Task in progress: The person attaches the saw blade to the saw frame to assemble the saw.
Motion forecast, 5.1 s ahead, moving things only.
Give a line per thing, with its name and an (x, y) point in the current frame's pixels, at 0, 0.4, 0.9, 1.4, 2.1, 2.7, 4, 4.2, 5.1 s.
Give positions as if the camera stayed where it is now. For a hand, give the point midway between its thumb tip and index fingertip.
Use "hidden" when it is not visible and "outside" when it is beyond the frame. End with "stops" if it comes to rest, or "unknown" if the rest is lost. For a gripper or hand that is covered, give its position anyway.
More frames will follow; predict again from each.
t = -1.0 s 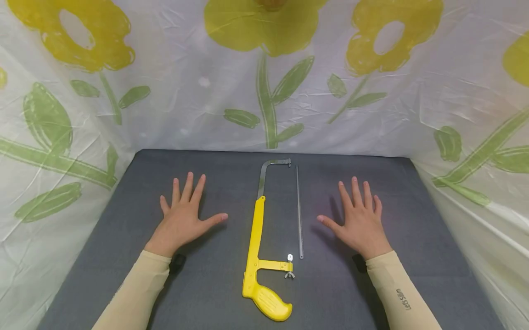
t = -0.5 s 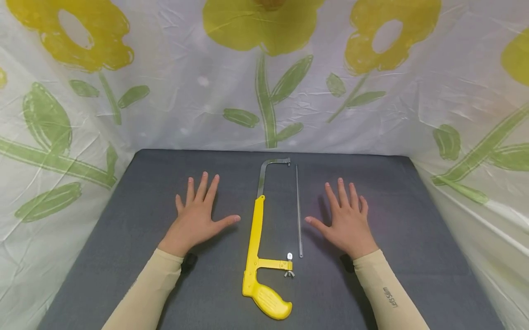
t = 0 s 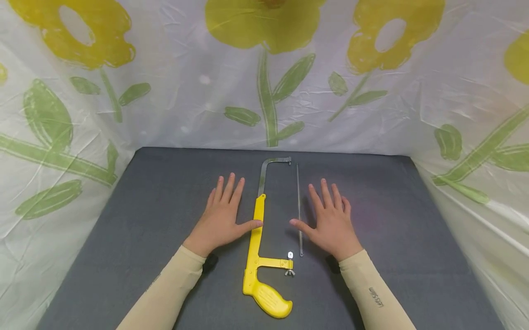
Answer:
left hand: (247, 200) (261, 204) (269, 207) (269, 210) (266, 215) (267, 217) (267, 218) (267, 218) (257, 214)
right hand: (297, 203) (289, 205) (284, 210) (283, 212) (287, 213) (295, 221) (295, 224) (294, 222) (295, 215)

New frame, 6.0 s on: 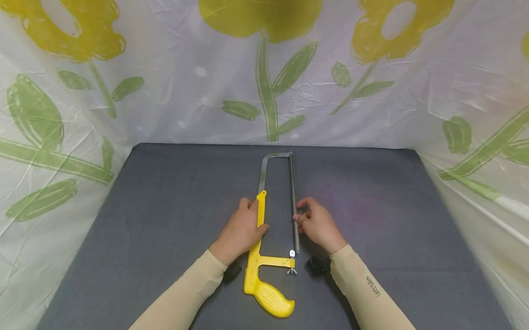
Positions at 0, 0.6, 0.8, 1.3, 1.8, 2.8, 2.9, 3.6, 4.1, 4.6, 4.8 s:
right hand: (291, 211) (290, 213) (290, 213) (289, 214) (288, 214) (290, 222) (292, 230) (289, 274) stops

